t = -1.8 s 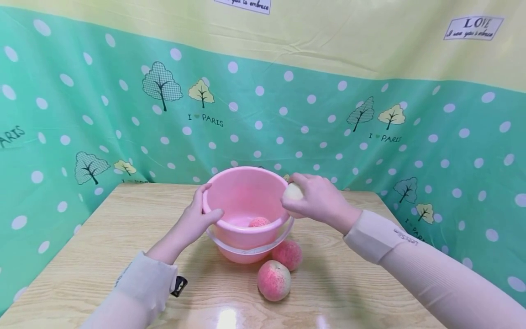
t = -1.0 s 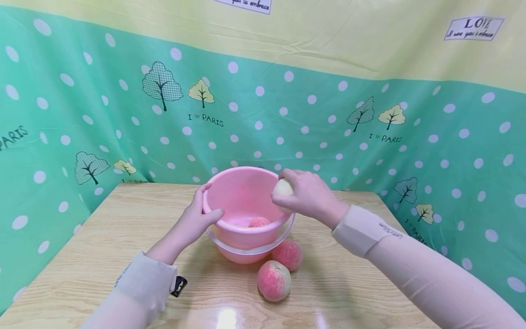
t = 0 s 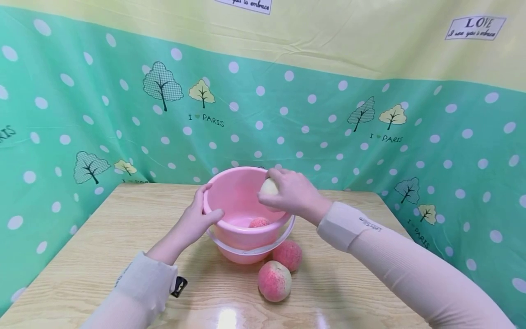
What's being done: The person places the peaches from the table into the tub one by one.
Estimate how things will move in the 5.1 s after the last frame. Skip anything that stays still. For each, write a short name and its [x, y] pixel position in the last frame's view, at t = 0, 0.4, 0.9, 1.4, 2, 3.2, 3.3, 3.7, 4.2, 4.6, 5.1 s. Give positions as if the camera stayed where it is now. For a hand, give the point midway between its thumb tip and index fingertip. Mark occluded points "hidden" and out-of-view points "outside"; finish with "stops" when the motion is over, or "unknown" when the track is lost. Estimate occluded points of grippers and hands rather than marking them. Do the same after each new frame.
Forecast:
pale yellow and pink peach: [271, 191] [266, 190] [258, 188] [253, 187] [252, 189] [243, 216] stops
right hand: [261, 191] [255, 188] [246, 186] [242, 185] [240, 186] [245, 185] [246, 186] [246, 191] [249, 196] [251, 197] [255, 202]

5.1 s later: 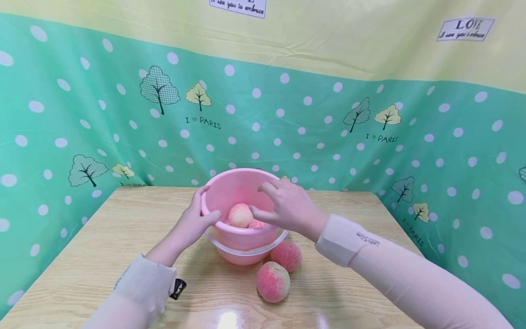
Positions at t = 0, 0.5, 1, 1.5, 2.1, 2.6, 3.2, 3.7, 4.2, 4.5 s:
right hand: [252, 202] [253, 212] [259, 220] [266, 226] [269, 238] [267, 246] [268, 266] [264, 273] [261, 276] [258, 279]

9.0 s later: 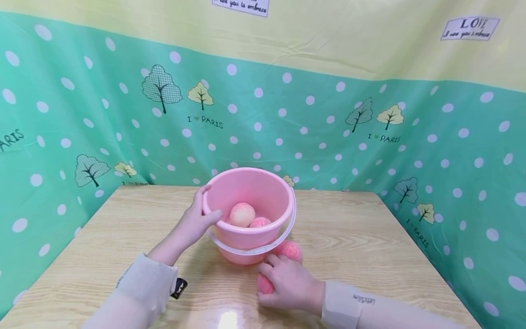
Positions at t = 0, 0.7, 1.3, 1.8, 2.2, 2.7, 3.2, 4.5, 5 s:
pink and yellow-green peach: [271, 282] [274, 283] [276, 282] [276, 281] [278, 278] [279, 275] [279, 274] [280, 257] [281, 252]
right hand: [257, 287] [260, 287] [260, 287] [261, 284] [264, 283] [263, 278] [262, 277] [264, 259] [264, 253]

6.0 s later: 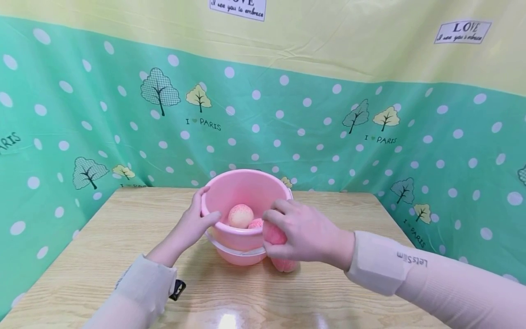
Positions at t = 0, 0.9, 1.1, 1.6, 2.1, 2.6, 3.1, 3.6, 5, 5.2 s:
pink and yellow-green peach: [277, 233] [271, 219] [269, 218] [265, 212] [262, 205] [260, 201] [260, 198] [258, 197] stops
right hand: [262, 234] [256, 222] [254, 220] [252, 214] [249, 207] [247, 202] stops

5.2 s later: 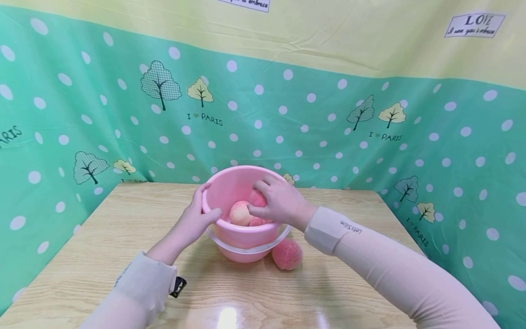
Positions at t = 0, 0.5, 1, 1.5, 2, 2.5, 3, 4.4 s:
pink and yellow-green peach: [259, 199] [262, 223] stops
right hand: [248, 198] [252, 196] [253, 197] [257, 199] [260, 202] [265, 207] [271, 211] [284, 225]

